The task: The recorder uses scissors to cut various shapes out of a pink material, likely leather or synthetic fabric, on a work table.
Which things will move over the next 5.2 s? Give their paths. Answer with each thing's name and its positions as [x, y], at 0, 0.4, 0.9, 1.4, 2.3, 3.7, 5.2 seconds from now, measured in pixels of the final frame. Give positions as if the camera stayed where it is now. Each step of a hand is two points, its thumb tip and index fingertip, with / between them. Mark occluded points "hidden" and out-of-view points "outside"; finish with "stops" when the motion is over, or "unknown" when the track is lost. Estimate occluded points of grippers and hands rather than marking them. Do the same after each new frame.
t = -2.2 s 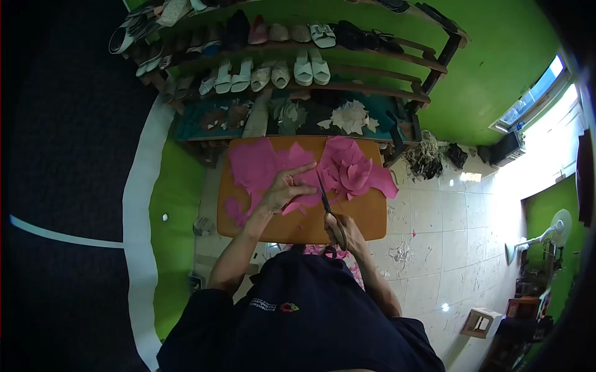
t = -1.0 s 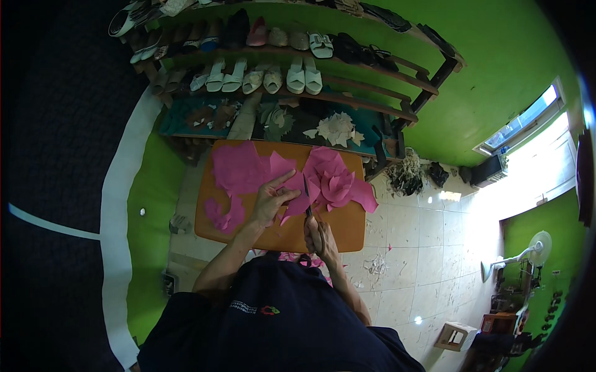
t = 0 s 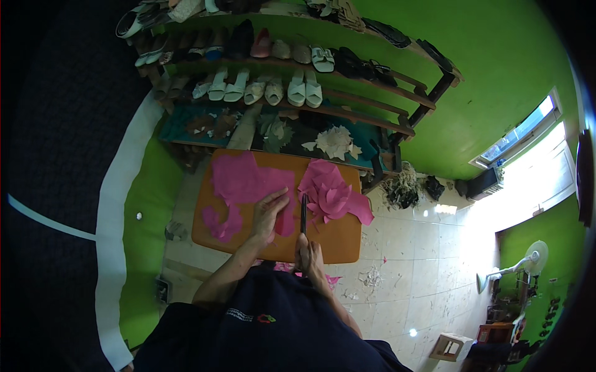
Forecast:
black scissors: [303, 230] [300, 239] [300, 241] [302, 242] [309, 242] [299, 233] [302, 237]
small pink leather piece: [285, 216] [278, 214] [279, 218] [278, 218] [272, 216] [285, 196] [286, 200]
left hand: [287, 199]/[285, 188] [277, 215]/[286, 206] [278, 220]/[286, 212] [279, 220]/[287, 212] [274, 208]/[273, 191] [289, 209]/[293, 186] [290, 214]/[292, 189]
right hand: [300, 236]/[299, 254] [296, 246]/[300, 256] [295, 246]/[303, 254] [295, 248]/[305, 262] [302, 247]/[308, 265] [292, 244]/[303, 256] [293, 242]/[305, 259]

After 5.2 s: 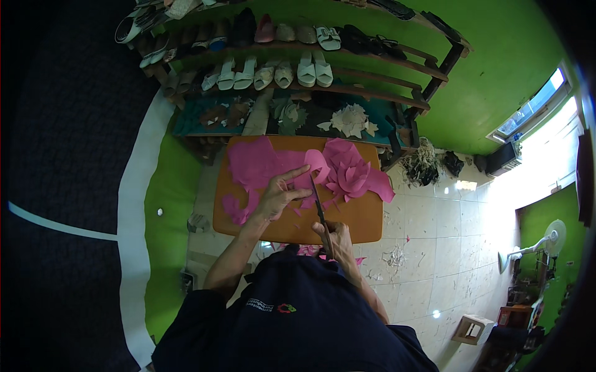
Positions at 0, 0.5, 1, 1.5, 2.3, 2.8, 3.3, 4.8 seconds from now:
left hand: [309, 194]/[309, 169] [305, 196]/[311, 172] [307, 204]/[315, 175] [308, 203]/[313, 175] [310, 200]/[319, 176] [311, 199]/[318, 174] stops
right hand: [313, 223]/[327, 239] [315, 228]/[322, 245] [315, 224]/[317, 238] [314, 224]/[324, 241] [320, 222]/[318, 240] [321, 219]/[322, 239] [323, 224]/[327, 243] [328, 219]/[328, 241]

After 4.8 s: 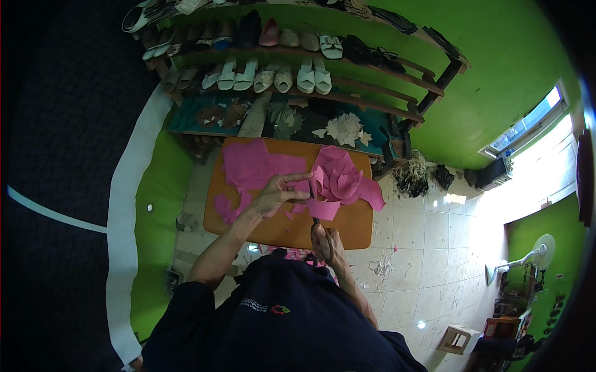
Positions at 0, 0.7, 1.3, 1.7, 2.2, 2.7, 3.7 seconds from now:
small pink leather piece: [301, 188] [302, 190] [295, 189] stops
left hand: [305, 197]/[311, 175] [302, 202]/[314, 184] [301, 196]/[304, 166] [295, 207]/[314, 181] [297, 205]/[314, 186] [293, 207]/[312, 189] [297, 201]/[311, 183]
right hand: [320, 223]/[319, 245] [320, 221]/[314, 242] [318, 222]/[318, 242] [311, 233]/[316, 242] [320, 226]/[316, 248] stops

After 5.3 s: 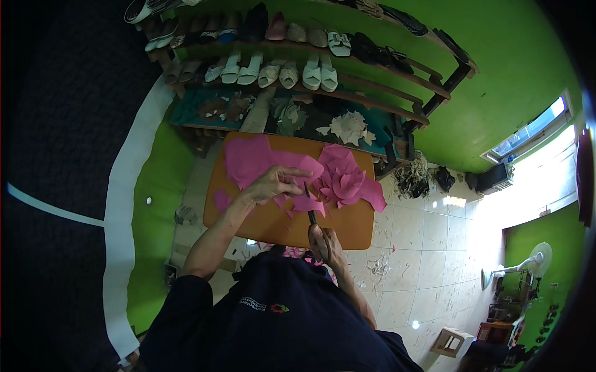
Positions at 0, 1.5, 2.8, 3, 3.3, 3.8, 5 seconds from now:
black scissors: [312, 218] [315, 217] [314, 215] [315, 213] [312, 211] [310, 212] [310, 230]
small pink leather piece: [297, 184] [302, 185] [299, 184] [300, 184] [300, 183] [296, 185] [297, 205]
left hand: [300, 196]/[311, 177] [304, 197]/[313, 175] [305, 195]/[306, 172] [307, 193]/[305, 170] [307, 193]/[304, 171] [303, 195]/[300, 174] [304, 217]/[302, 194]
right hand: [312, 226]/[318, 242] [322, 219]/[317, 242] [312, 220]/[315, 237] [312, 219]/[316, 237] [310, 218]/[314, 236] [309, 219]/[310, 238] [303, 226]/[307, 246]

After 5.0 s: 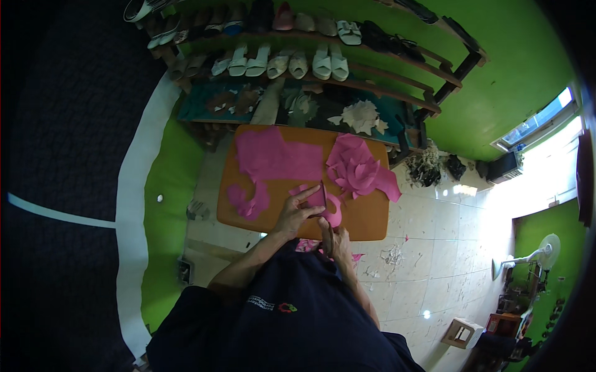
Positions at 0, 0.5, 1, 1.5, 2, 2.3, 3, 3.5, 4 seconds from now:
black scissors: [328, 223] [310, 238] [313, 242] [315, 244] [348, 266] [367, 281] [389, 303] [392, 296] [376, 295]
small pink leather piece: [315, 198] [285, 194] [236, 181] [235, 190] stops
pink leather scraps: [333, 211] [333, 211] [333, 211] [333, 211] [329, 202] [350, 231] [351, 264] stops
left hand: [322, 210]/[319, 186] [291, 197]/[289, 182] [242, 193]/[239, 181] [248, 199]/[241, 187] [328, 218]/[322, 200] [340, 245]/[344, 228] [333, 239]/[326, 222] [348, 262]/[347, 248] [331, 256]/[331, 249]
right hand: [322, 220]/[325, 239] [307, 247]/[311, 250] [312, 251]/[316, 254] [313, 255]/[323, 263] [342, 273]/[343, 289] [359, 286]/[357, 301] [384, 307]/[380, 320] [387, 301]/[381, 312] [372, 300]/[370, 310]

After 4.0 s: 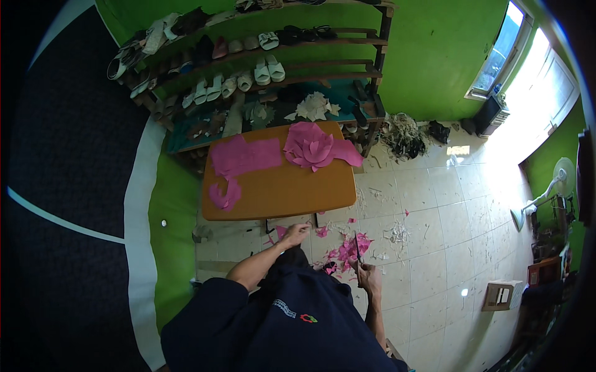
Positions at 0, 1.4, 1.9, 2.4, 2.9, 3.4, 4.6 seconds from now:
black scissors: [359, 257] [293, 206] [280, 185] [267, 168] [285, 180] [304, 205] [308, 235]
long pink leather sheet: [261, 154] [261, 154] [261, 154] [258, 146] [269, 152] [283, 179] [284, 193]
left hand: [310, 233]/[310, 228] [228, 168]/[218, 165] [250, 173]/[245, 161] [247, 166]/[245, 163] [246, 168]/[244, 163] [258, 187]/[251, 176] [261, 207]/[259, 197]
right hand: [353, 261]/[359, 276] [285, 210]/[298, 227] [272, 181]/[282, 200] [262, 173]/[275, 187] [277, 185]/[284, 201] [297, 207]/[303, 226] [301, 235]/[312, 249]

